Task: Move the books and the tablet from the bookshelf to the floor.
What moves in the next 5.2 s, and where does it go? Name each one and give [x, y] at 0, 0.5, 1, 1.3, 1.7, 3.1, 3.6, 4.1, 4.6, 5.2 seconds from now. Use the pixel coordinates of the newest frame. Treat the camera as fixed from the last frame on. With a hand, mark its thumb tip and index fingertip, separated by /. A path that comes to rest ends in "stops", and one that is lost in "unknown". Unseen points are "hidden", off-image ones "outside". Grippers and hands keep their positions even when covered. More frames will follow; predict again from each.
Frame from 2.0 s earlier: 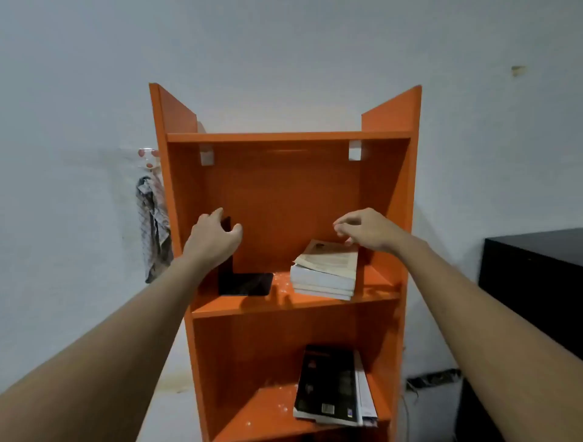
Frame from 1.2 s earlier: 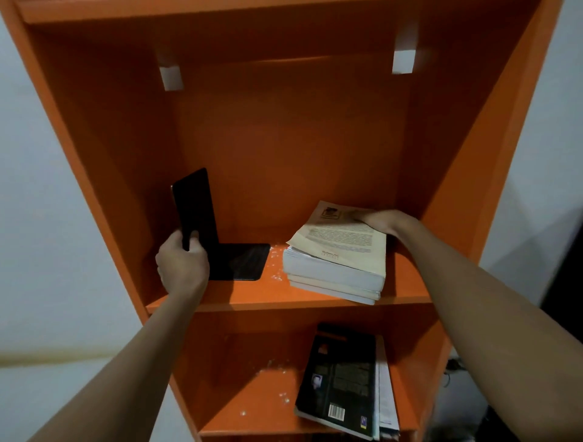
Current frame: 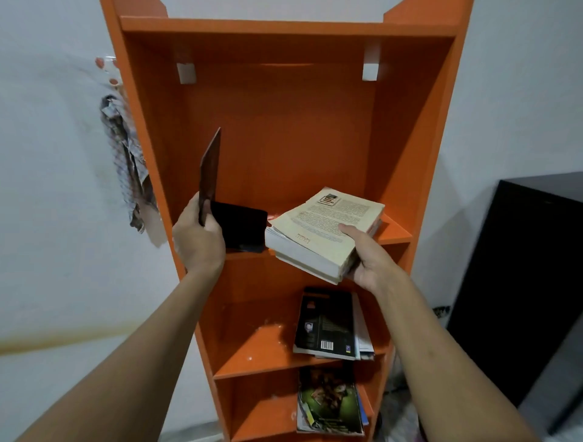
black L-shaped bookend (tablet): [221, 211] [218, 249] [255, 385] outside outside outside stops
stack of books with cream cover: [325, 230] [336, 297] [388, 431] outside outside outside stops
stack of books with black cover: [331, 324] [331, 324] [331, 324] [331, 324] [331, 324] [331, 324] [331, 324] [331, 324] [324, 331] [328, 340]
stack of magazines with green Misteri cover: [330, 401] [330, 401] [330, 401] [330, 401] [330, 401] [330, 401] [327, 405] [313, 403] [306, 374] [292, 372]
left hand: [204, 202]/[207, 194] [200, 243]/[208, 237] [236, 387]/[241, 375] outside/[265, 439] outside outside/[308, 441] [322, 430]/[322, 427] [322, 415]/[321, 411] [317, 392]/[312, 382] [304, 390]/[300, 380]
right hand: [335, 229]/[337, 228] [354, 299]/[348, 289] [403, 432]/[399, 411] outside outside outside/[362, 434] [358, 427]/[344, 411] outside/[347, 428] [341, 364]/[339, 333] [357, 361]/[368, 337]

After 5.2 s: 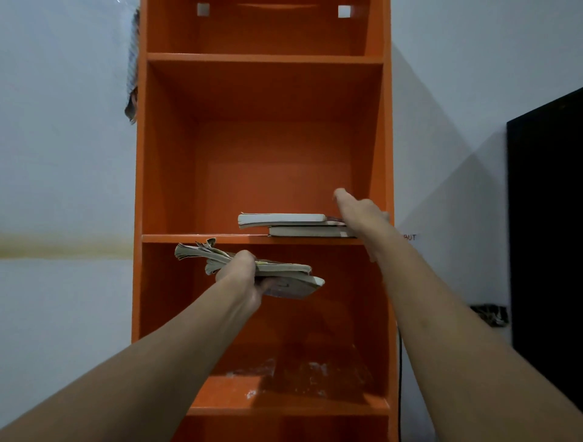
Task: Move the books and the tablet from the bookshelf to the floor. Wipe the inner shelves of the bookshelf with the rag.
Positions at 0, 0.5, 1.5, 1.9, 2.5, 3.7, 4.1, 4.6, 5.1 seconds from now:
stack of books with black cover: [302, 225] [301, 226] outside outside outside hidden hidden hidden hidden
stack of magazines with green Misteri cover: [251, 268] [225, 276] [190, 432] outside outside outside outside outside outside
left hand: [258, 264]/[256, 263] [238, 271]/[233, 271] [193, 429]/[200, 414] outside outside outside outside [262, 416]/[255, 428] [185, 54]/[183, 84]
right hand: [330, 196]/[354, 207] [310, 234]/[325, 240] outside outside outside outside outside [291, 403]/[301, 394] [208, 36]/[214, 62]

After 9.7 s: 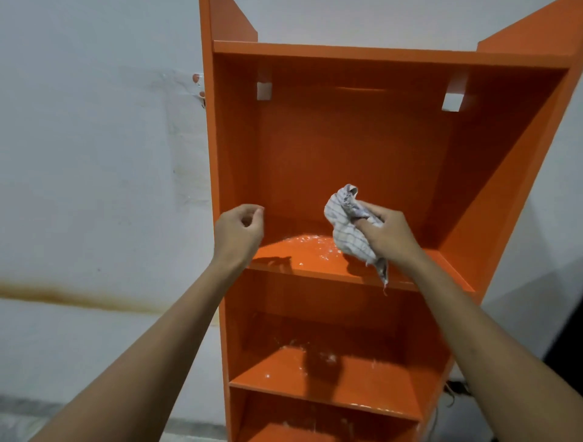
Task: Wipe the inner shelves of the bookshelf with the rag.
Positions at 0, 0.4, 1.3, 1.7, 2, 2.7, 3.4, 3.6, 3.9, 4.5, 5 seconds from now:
gray and white striped rag: [353, 228] [330, 209] [255, 291] [262, 258] [289, 215] [262, 214] [267, 244] [311, 211] [291, 219] [274, 219] [256, 214]
left hand: [261, 207]/[263, 205] [223, 226]/[218, 224] [224, 228]/[223, 227] [226, 227]/[223, 227] [228, 225]/[219, 222] stops
right hand: [356, 221]/[349, 199] [331, 202]/[324, 205] [270, 279]/[238, 274] [272, 253]/[245, 242] [294, 207]/[275, 199] [266, 216]/[260, 208] [276, 244]/[253, 232] [314, 217]/[312, 218] [296, 213]/[288, 212] [285, 216]/[265, 214] [261, 213]/[262, 214]

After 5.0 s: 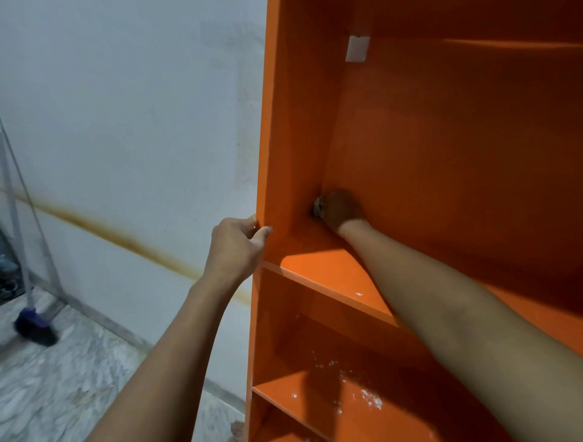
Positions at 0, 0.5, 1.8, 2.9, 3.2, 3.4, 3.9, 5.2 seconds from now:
gray and white striped rag: [318, 208] [284, 303] [368, 233] [389, 280] [463, 230] [441, 251] [420, 304] [294, 262]
left hand: [270, 222]/[263, 214] [267, 222]/[263, 217] [271, 221]/[260, 214] [296, 267]/[291, 279] [298, 267]/[291, 276] [298, 267]/[291, 276] [297, 267]/[288, 276] [266, 232]/[260, 233]
right hand: [324, 208]/[326, 208] [312, 286]/[273, 275] [384, 227]/[357, 208] [409, 282]/[376, 255] [460, 239]/[454, 226] [449, 256]/[432, 247] [445, 308]/[403, 282] [315, 262]/[289, 252]

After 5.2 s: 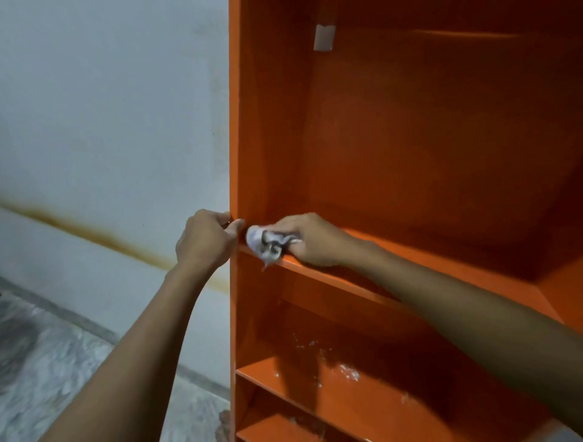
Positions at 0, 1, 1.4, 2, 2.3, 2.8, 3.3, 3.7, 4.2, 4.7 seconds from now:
gray and white striped rag: [269, 243] [416, 243] [440, 310] [469, 240] [461, 288] [504, 246] [484, 249] [527, 325] [533, 327] [400, 286]
left hand: [241, 215]/[235, 218] [310, 257]/[302, 266] [316, 256]/[311, 269] [325, 260]/[318, 270] [325, 260]/[321, 268] [326, 260]/[323, 270] [325, 261]/[325, 273] [326, 262]/[325, 271] [327, 262]/[323, 270] [324, 264]/[264, 262]
right hand: [289, 243]/[264, 235] [428, 246]/[409, 239] [465, 313]/[429, 290] [478, 241]/[472, 236] [492, 298]/[455, 283] [527, 253]/[502, 253] [497, 258]/[493, 262] [572, 352]/[556, 341] [564, 372]/[563, 315] [413, 318]/[411, 282]

